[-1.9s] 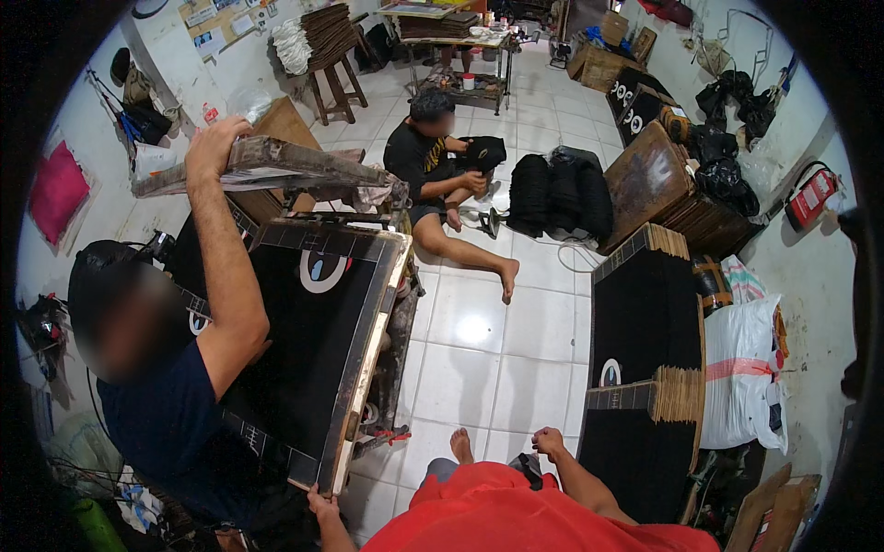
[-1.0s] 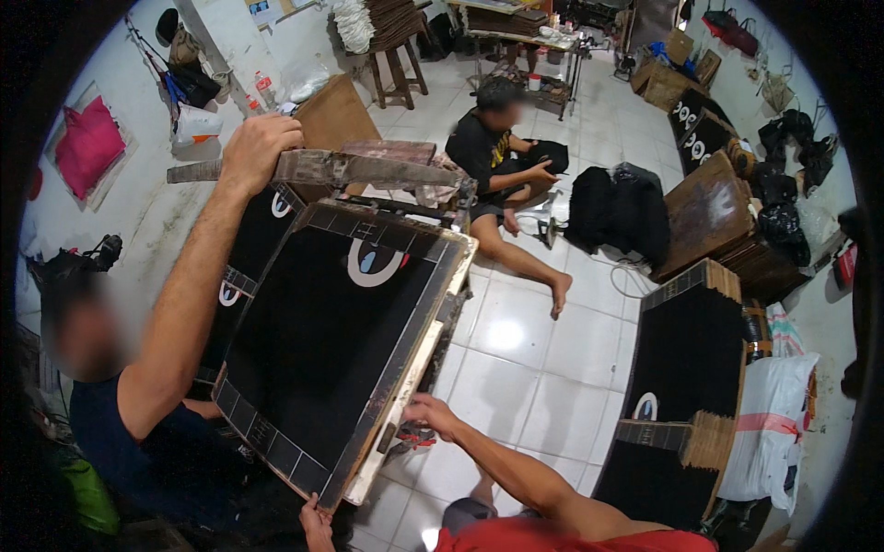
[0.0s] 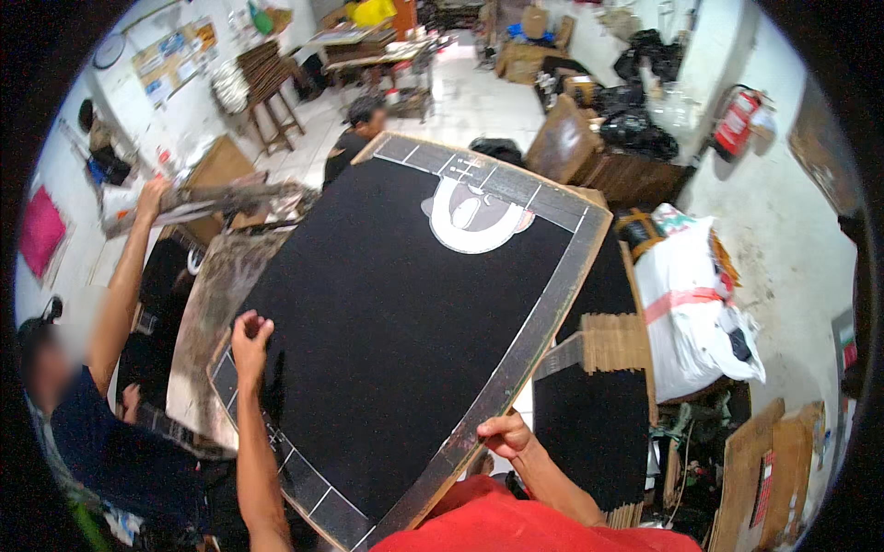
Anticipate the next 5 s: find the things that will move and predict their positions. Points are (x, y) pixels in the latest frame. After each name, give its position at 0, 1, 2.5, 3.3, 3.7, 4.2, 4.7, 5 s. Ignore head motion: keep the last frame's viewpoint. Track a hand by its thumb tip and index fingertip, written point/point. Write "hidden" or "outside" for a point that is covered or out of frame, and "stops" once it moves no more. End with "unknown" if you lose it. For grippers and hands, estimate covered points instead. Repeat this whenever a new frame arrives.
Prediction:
board with black printed fabric: (394, 317) (523, 242) (539, 346) (544, 312) (545, 306) (543, 303) (540, 303) (538, 296)
left hand: (269, 325)/(257, 314) (432, 106)/(404, 111) (373, 421)/(371, 427) (406, 435)/(402, 440) (409, 422)/(405, 427) (413, 421)/(409, 426) (417, 403)/(414, 408) (400, 382)/(396, 385)
right hand: (482, 427)/(477, 410) (492, 462)/(494, 448) (561, 331)/(564, 325) (557, 278)/(563, 275) (559, 274)/(565, 271) (558, 275)/(563, 273) (582, 313)/(590, 307) (582, 357)/(585, 352)

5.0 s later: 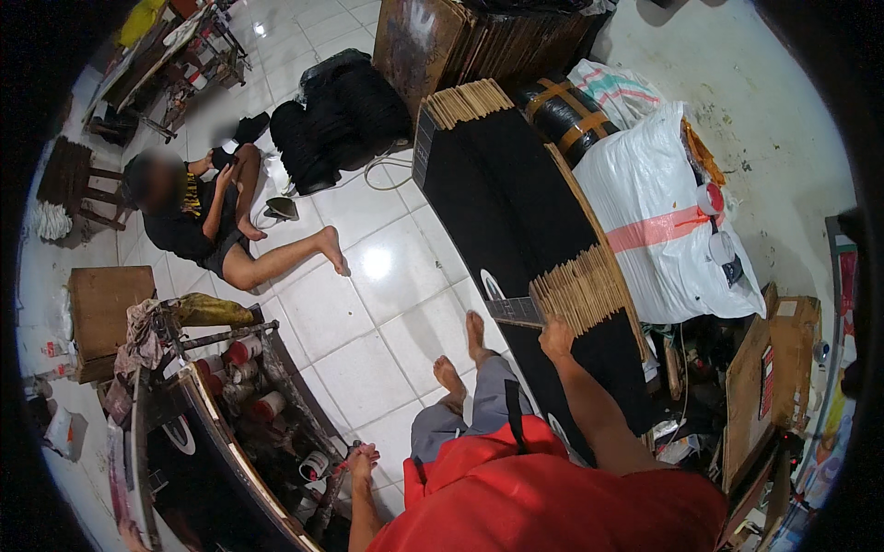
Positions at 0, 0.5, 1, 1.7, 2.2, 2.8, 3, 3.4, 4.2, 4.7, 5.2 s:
left hand: (373, 446)/(372, 449) (357, 441)/(358, 444) (345, 445)/(345, 448) (364, 434)/(363, 436) (405, 482)/(404, 485) (449, 523)/(450, 525) (439, 523)/(440, 524) (430, 525)/(431, 526) (429, 520)/(429, 521) (414, 535)/(416, 536) (366, 542)/(368, 545)
right hand: (548, 328)/(550, 319) (548, 315)/(550, 309) (547, 311)/(549, 312) (518, 378)/(522, 369) (526, 405)/(530, 394) (547, 435)/(549, 431) (536, 430)/(539, 425) (512, 440)/(512, 434) (524, 438)/(522, 432) (521, 431)/(520, 428) (449, 455)/(449, 449)

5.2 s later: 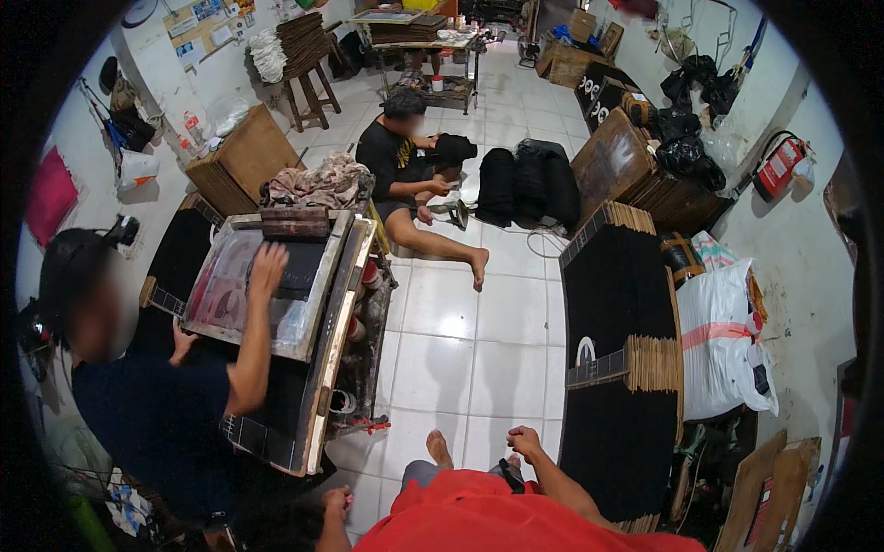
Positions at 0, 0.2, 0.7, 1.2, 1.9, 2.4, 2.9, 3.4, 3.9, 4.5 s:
board with black printed fabric: (276, 373) (276, 373) (261, 330) (268, 332) (516, 361) (616, 313) (663, 343) (584, 470) (561, 444) (588, 444)
left hand: (347, 487)/(347, 492) (347, 486)/(346, 489) (278, 465)/(282, 468) (263, 483)/(269, 490) (359, 297)/(339, 284) (475, 128)/(463, 152) (601, 160)/(568, 169) (604, 489)/(605, 465) (570, 442)/(577, 420) (430, 530)/(414, 523)
right hand: (508, 438)/(508, 435) (517, 441)/(518, 438) (370, 398)/(374, 402) (326, 349)/(323, 340) (599, 486)/(603, 464) (601, 514)/(613, 491) (571, 515)/(580, 509) (596, 524)/(612, 511) (573, 468)/(576, 466) (591, 466)/(594, 465)

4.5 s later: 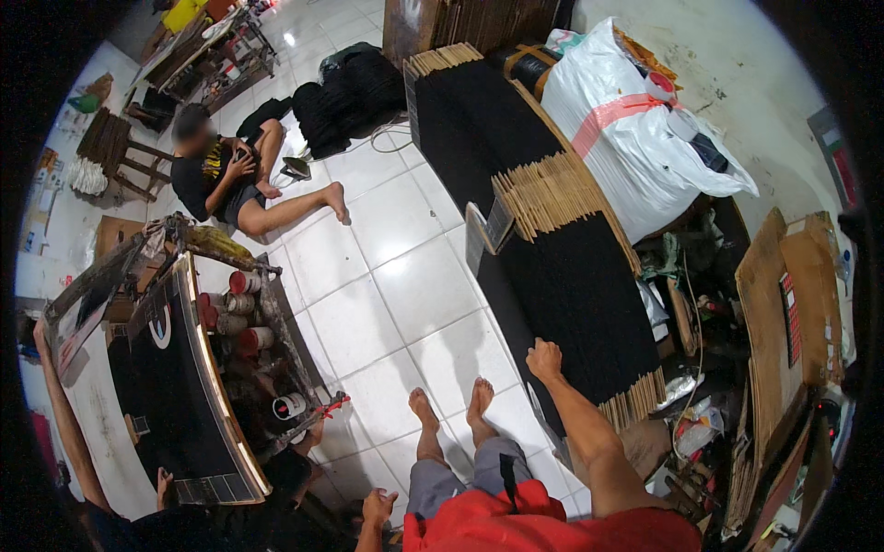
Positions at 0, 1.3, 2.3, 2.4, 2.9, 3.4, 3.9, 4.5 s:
board with black printed fabric: (511, 328) (536, 331) (521, 310) stops
left hand: (397, 495)/(383, 493) (405, 479)/(395, 479) (388, 460)/(388, 463) (385, 460)/(384, 463) (346, 435)/(347, 431) (355, 449)/(356, 451) (387, 441)/(388, 447) (417, 439)/(415, 443)
right hand: (533, 350)/(537, 347) (563, 338)/(567, 331) (531, 405)/(533, 398) (531, 407)/(534, 401) (503, 449)/(505, 450) (499, 423)/(501, 421) (524, 383)/(526, 381) (526, 345)/(524, 348)

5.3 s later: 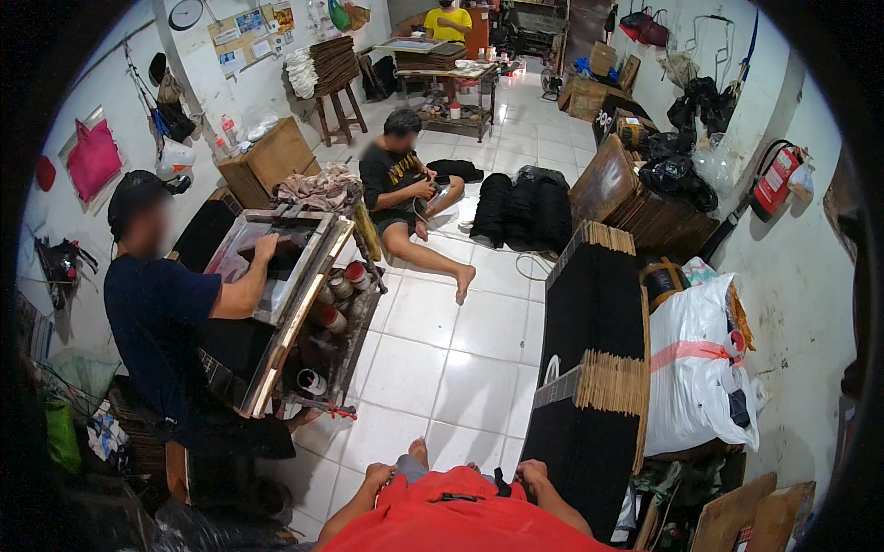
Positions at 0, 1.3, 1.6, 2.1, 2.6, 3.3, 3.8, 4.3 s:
left hand: (397, 467)/(394, 474) (376, 472)/(375, 478) (359, 463)/(357, 468) (327, 440)/(326, 445) (336, 438)/(334, 443) (334, 448)/(333, 452) (334, 443)/(334, 448) (297, 440)/(298, 443)
right hand: (520, 469)/(517, 468) (513, 467)/(511, 467) (502, 464)/(500, 464) (462, 437)/(463, 434) (478, 456)/(476, 457) (476, 441)/(475, 439) (479, 443)/(478, 442) (470, 440)/(469, 439)

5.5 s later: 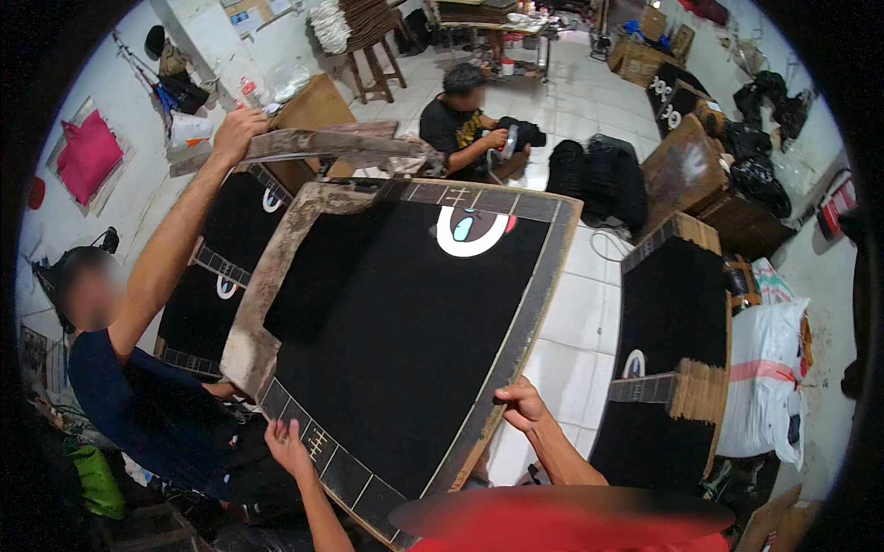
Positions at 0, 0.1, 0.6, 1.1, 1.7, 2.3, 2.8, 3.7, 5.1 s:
board with black printed fabric: (401, 331) (448, 337) (662, 308) (713, 283) (626, 281) (647, 338) (656, 318) (658, 297) (648, 313)
left hand: (293, 423)/(276, 419) (323, 400)/(307, 392) (552, 141)/(497, 105) (703, 150)/(669, 147) (667, 334)/(672, 313) (481, 396)/(475, 391) (517, 434)/(510, 435) (515, 440)/(510, 440) (464, 390)/(464, 391)
right hand: (499, 393)/(492, 374) (548, 414)/(543, 392) (677, 469)/(682, 440) (627, 469)/(625, 468) (666, 355)/(673, 350) (666, 356)/(668, 354) (670, 329)/(673, 328) (671, 303)/(674, 302) (607, 489)/(610, 490)

